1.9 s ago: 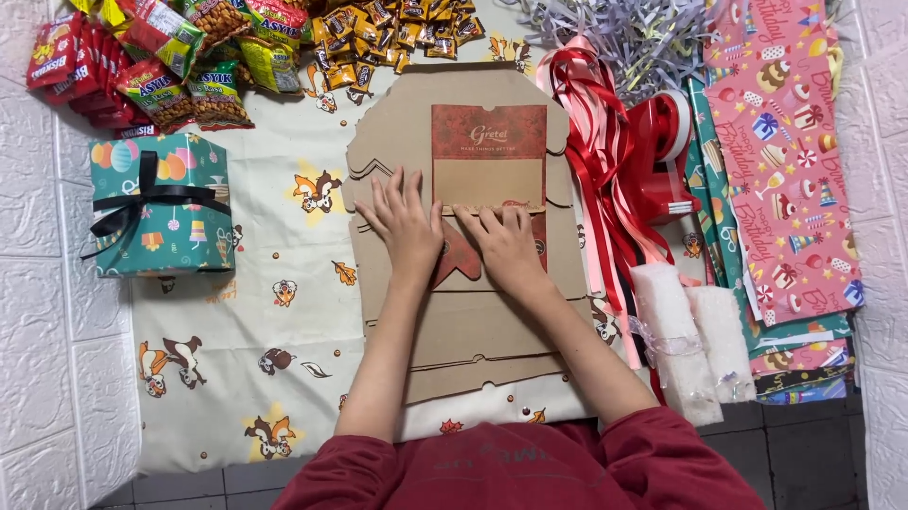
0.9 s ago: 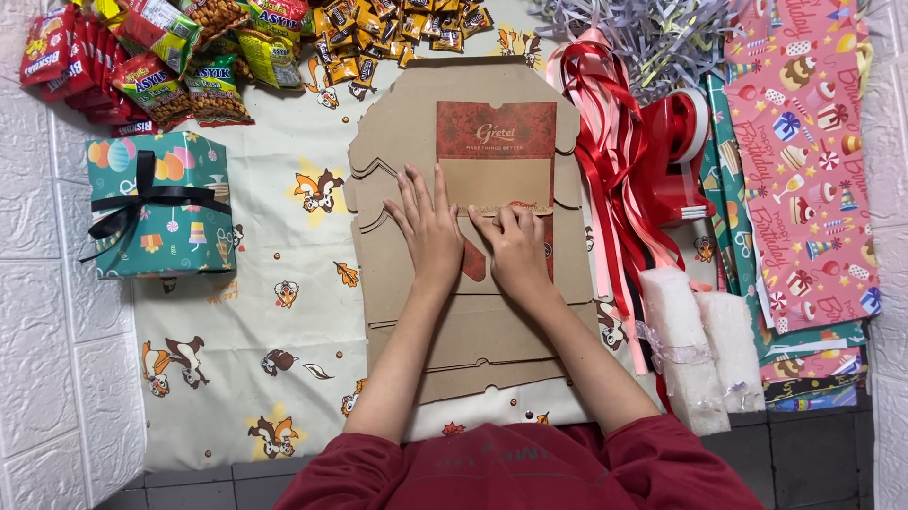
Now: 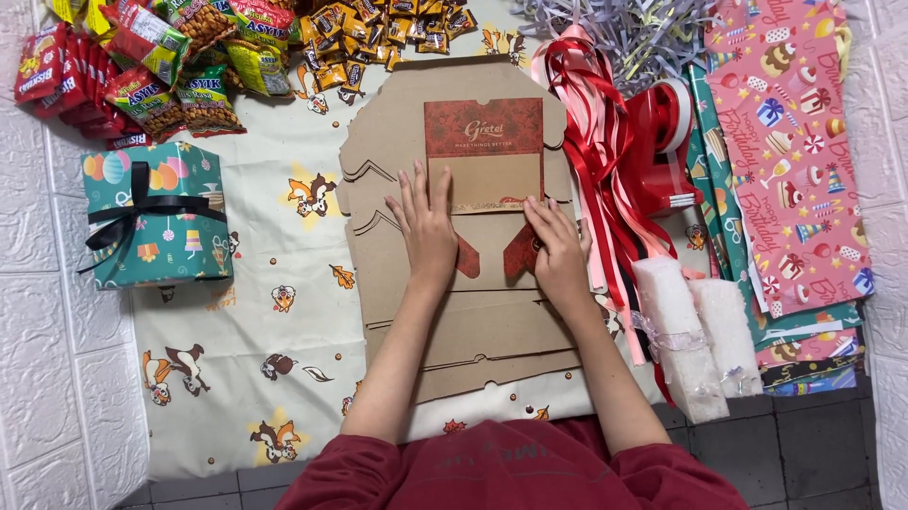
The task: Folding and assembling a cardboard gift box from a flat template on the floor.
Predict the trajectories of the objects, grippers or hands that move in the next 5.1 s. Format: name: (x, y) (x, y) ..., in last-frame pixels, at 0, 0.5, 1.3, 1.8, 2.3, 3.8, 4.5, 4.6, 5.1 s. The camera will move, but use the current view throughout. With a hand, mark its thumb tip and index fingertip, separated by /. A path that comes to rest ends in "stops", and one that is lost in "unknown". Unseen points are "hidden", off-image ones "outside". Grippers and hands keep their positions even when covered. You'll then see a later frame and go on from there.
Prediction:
red and brown cardboard box template: (485, 194) (486, 195) (484, 193) (484, 195) (483, 195) (484, 202) (454, 172) (452, 201) (526, 149)
left hand: (444, 207)/(445, 169) (441, 211)/(459, 181) (475, 222)/(494, 209) (487, 226)/(495, 208) (470, 241)/(486, 210) (447, 255)/(414, 220) (414, 259)/(412, 248) (409, 267)/(407, 268) (309, 362)/(281, 159)
right hand: (552, 250)/(524, 206) (554, 238)/(534, 212) (527, 232)/(502, 210) (522, 234)/(507, 206) (518, 232)/(492, 207) (524, 258)/(552, 225) (526, 266)/(543, 230) (531, 274)/(541, 240) (699, 140)/(702, 112)

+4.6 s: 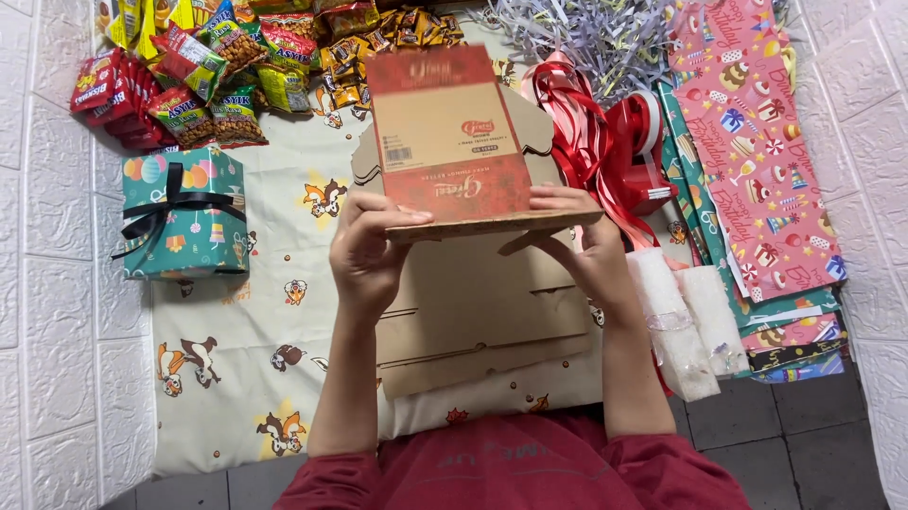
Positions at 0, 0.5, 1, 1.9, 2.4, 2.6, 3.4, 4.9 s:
red and brown cardboard box template: (457, 167) (516, 114) (470, 215) stops
left hand: (420, 223)/(419, 219) (349, 238)/(328, 102) (428, 227)/(397, 195) (472, 197)/(454, 161) (469, 197)/(474, 168) (468, 197)/(474, 166) (476, 197)/(481, 172) (488, 200)/(491, 168)
right hand: (525, 237)/(533, 205) (649, 91)/(653, 78) (529, 145)/(532, 124) (476, 189)/(484, 158) (541, 192)/(516, 162) (530, 201)/(503, 175) (527, 202)/(512, 189) (543, 248)/(519, 217)

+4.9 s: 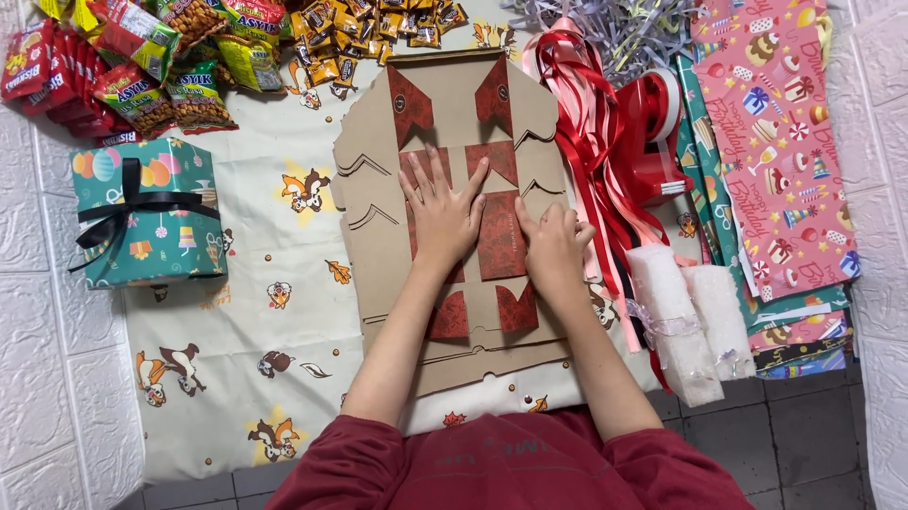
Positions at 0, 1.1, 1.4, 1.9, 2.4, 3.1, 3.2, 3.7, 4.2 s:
left hand: (484, 194)/(488, 159) (484, 195)/(486, 159) (483, 195)/(485, 160) (483, 197)/(484, 161) (485, 196)/(483, 161) (420, 185)/(418, 155) (391, 191)/(397, 167) (401, 234)/(397, 225) (383, 244)/(385, 236)
right hand: (543, 243)/(517, 209) (553, 287)/(519, 279) (551, 265)/(528, 233) (477, 260)/(487, 222) (449, 337)/(426, 340) (445, 349)/(416, 326) (454, 335)/(432, 309) (416, 339)/(431, 274) (432, 348)/(459, 271)

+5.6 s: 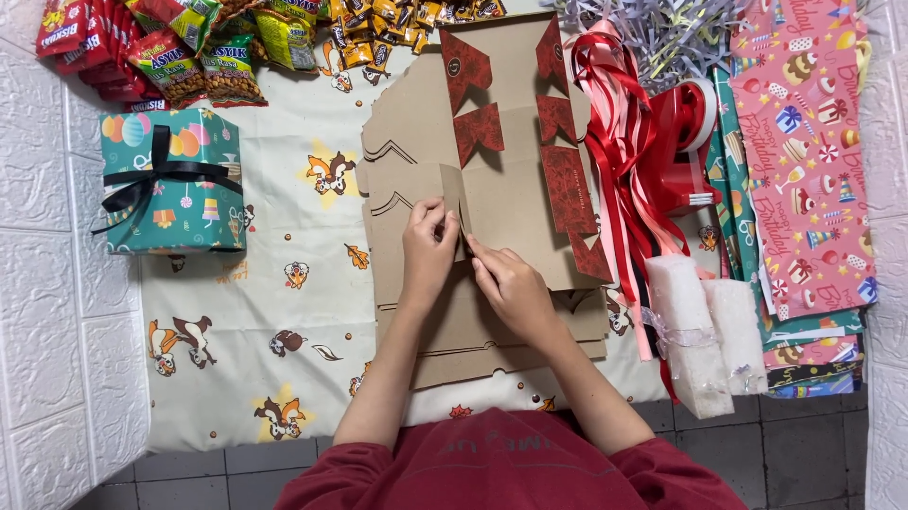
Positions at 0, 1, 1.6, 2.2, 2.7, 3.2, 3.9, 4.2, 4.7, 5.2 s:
red and brown cardboard box template: (512, 163) (499, 177) (504, 175) (502, 173) (501, 171) (502, 171) (503, 172) (498, 169) (500, 176) (503, 176)
left hand: (451, 216)/(457, 214) (454, 211)/(468, 191) (502, 228)/(511, 194) (491, 233)/(496, 199) (493, 222)/(503, 193) (444, 244)/(455, 223) (487, 206)/(500, 188) (494, 212)/(508, 195) (494, 233)/(513, 201) (512, 230)/(518, 195)
right hand: (476, 260)/(466, 237) (565, 229)/(553, 210) (525, 232)/(519, 200) (466, 226)/(474, 194) (476, 213)/(441, 191) (475, 208)/(444, 186) (474, 183)/(443, 143) (457, 175)/(439, 145) (577, 198)/(557, 158) (540, 217)/(527, 183)

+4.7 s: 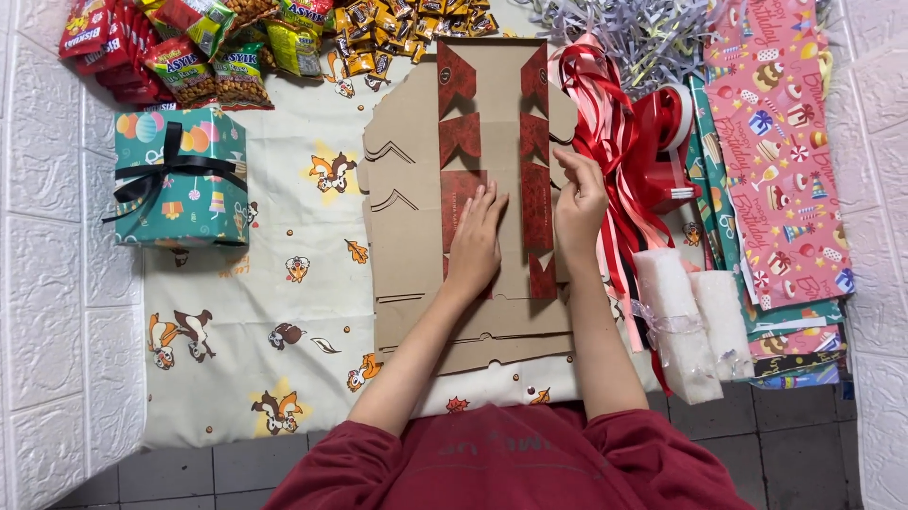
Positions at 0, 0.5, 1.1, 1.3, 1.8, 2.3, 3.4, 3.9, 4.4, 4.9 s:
red and brown cardboard box template: (495, 174) (498, 174) (491, 186) (481, 205) (485, 206) (483, 205) (485, 206) (483, 205) (484, 204) (483, 191)
left hand: (490, 228)/(508, 198) (508, 225)/(512, 191) (504, 236)/(507, 204) (502, 208)/(508, 174) (503, 202)/(504, 164) (503, 201)/(522, 167) (503, 205)/(512, 182) (503, 210)/(508, 190) (507, 207)/(515, 189) (512, 189)/(523, 164)
right hand: (568, 192)/(549, 153) (534, 213)/(521, 181) (510, 201)/(514, 156) (509, 214)/(507, 174) (546, 204)/(528, 159) (552, 211)/(528, 177) (500, 154)/(495, 108) (443, 152)/(418, 130) (486, 127)/(446, 117) (530, 224)/(522, 192)

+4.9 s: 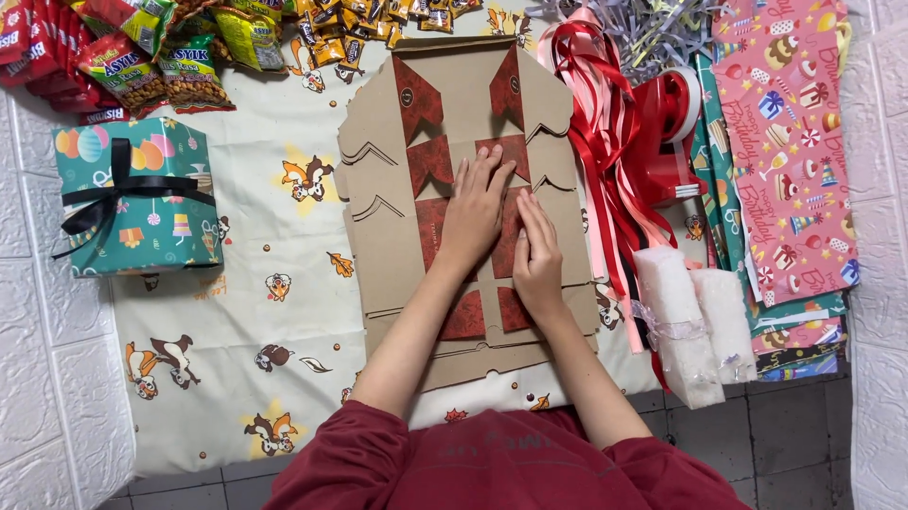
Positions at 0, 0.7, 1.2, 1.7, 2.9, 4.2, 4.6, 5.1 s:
red and brown cardboard box template: (472, 197) (466, 165) (468, 157) (467, 157) (472, 156) (470, 162) (475, 166) (477, 173)
left hand: (504, 191)/(515, 164) (504, 158)/(513, 124) (500, 149)/(526, 131) (499, 149)/(526, 144) (490, 150)/(515, 123) (463, 223)/(445, 175) (389, 217)/(390, 199) (406, 238)/(404, 219)
right hand: (525, 234)/(515, 200) (500, 202)/(500, 167) (545, 205)/(524, 165) (542, 220)/(524, 184) (517, 224)/(507, 197) (530, 262)/(501, 265) (460, 311)/(453, 293) (449, 314)/(441, 288)

